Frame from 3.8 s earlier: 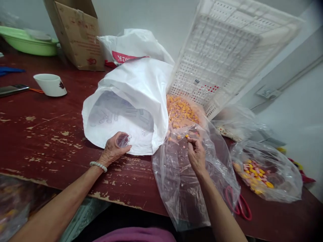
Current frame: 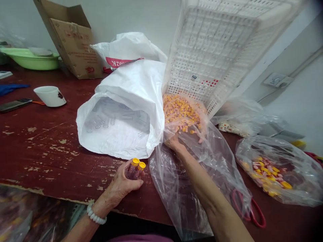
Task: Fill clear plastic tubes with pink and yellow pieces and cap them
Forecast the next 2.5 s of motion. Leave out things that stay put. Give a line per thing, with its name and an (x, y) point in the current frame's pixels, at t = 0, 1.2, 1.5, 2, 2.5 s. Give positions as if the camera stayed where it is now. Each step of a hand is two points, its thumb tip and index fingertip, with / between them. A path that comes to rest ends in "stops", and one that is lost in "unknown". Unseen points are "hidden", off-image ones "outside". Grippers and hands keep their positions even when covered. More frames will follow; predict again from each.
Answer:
bunch of clear plastic tubes: (134, 171) (152, 178) (153, 182) (147, 173) (153, 176)
pink piece with yellow cap: hidden (184, 161) (184, 161) (184, 151) (150, 173)
left hand: (144, 181)/(142, 171) (156, 194)/(159, 179) (158, 195)/(160, 181) (154, 189)/(154, 176) (158, 193)/(159, 180)

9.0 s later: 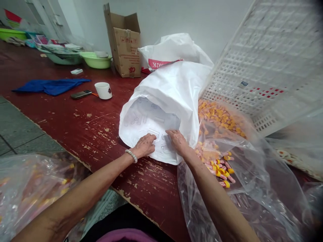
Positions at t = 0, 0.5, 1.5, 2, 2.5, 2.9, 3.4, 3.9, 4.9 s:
bunch of clear plastic tubes: hidden hidden (155, 137) (155, 138) (159, 145) (161, 145) (149, 140) (156, 151) (187, 190)
left hand: (152, 144)/(156, 140) (145, 140)/(150, 135) (153, 139)/(158, 135) (154, 145)/(154, 133) (161, 150)/(162, 135) (164, 146)/(167, 138) (156, 140)/(155, 133) (163, 158)/(163, 145) (191, 205)/(198, 194)
right hand: (173, 137)/(166, 132) (173, 136)/(169, 132) (161, 135)/(161, 131) (154, 141)/(157, 135) (162, 149)/(161, 141) (166, 153)/(162, 143) (158, 154)/(157, 146) (161, 154)/(161, 147) (208, 201)/(206, 192)

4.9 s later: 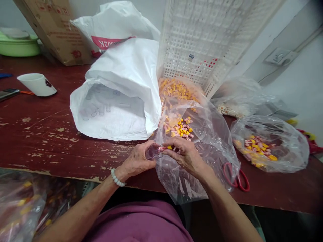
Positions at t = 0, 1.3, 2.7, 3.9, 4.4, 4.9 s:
bunch of clear plastic tubes: (152, 152) (150, 148) (156, 152) (155, 152) (151, 152) (130, 159)
pink piece with yellow cap: (166, 148) (156, 144) (162, 154) hidden hidden hidden
pink piece with yellow cap: hidden (164, 139) (162, 152) hidden hidden hidden
left hand: (156, 161)/(160, 152) (157, 158)/(157, 147) (158, 161)/(162, 152) (156, 160)/(158, 154) (155, 161)/(157, 154) (140, 171)/(141, 167)
right hand: (163, 151)/(162, 146) (163, 141)/(166, 133) (165, 144)/(165, 139) (162, 149)/(157, 145) (149, 167)/(149, 153) (128, 179)/(125, 153)

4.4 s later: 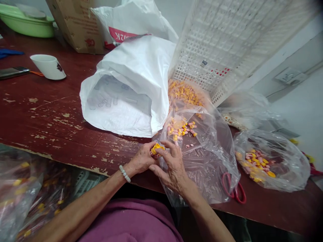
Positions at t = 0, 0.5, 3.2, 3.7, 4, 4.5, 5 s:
bunch of clear plastic tubes: (155, 151) (135, 154) hidden hidden hidden hidden hidden
bunch of clear plastic tubes: hidden hidden hidden (106, 96) (109, 105) (116, 112) (119, 117)
left hand: (158, 160)/(161, 153) (144, 168)/(145, 163) (103, 99)/(107, 99) (108, 96)/(110, 94) (108, 99)/(111, 100) (120, 110)/(119, 107) (121, 119)/(120, 112)
right hand: (154, 165)/(155, 151) (131, 173)/(133, 147) (120, 105)/(116, 103) (111, 100)/(111, 98) (110, 101)/(111, 99) (116, 118)/(120, 105) (125, 112)/(130, 111)

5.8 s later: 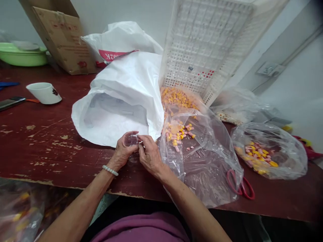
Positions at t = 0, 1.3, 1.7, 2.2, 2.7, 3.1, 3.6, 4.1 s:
bunch of clear plastic tubes: (132, 141) (152, 159) (153, 162) (146, 156) (148, 157) (148, 157) (154, 161) (152, 159)
pink piece with yellow cap: hidden (169, 152) (161, 156) (151, 151) (154, 152) (154, 152) (160, 156) (156, 161)
pink piece with yellow cap: hidden hidden hidden hidden hidden hidden (174, 148) (158, 156)
left hand: (141, 145)/(136, 133) (158, 165)/(160, 152) (161, 170)/(162, 160) (156, 164)/(152, 152) (156, 165)/(155, 155) (156, 165)/(155, 155) (162, 171)/(161, 161) (161, 170)/(159, 158)
right hand: (141, 145)/(135, 136) (166, 152)/(166, 152) (171, 157)/(163, 154) (185, 144)/(181, 141) (172, 142)/(167, 136) (168, 145)/(168, 139) (173, 151)/(175, 144) (154, 175)/(155, 162)

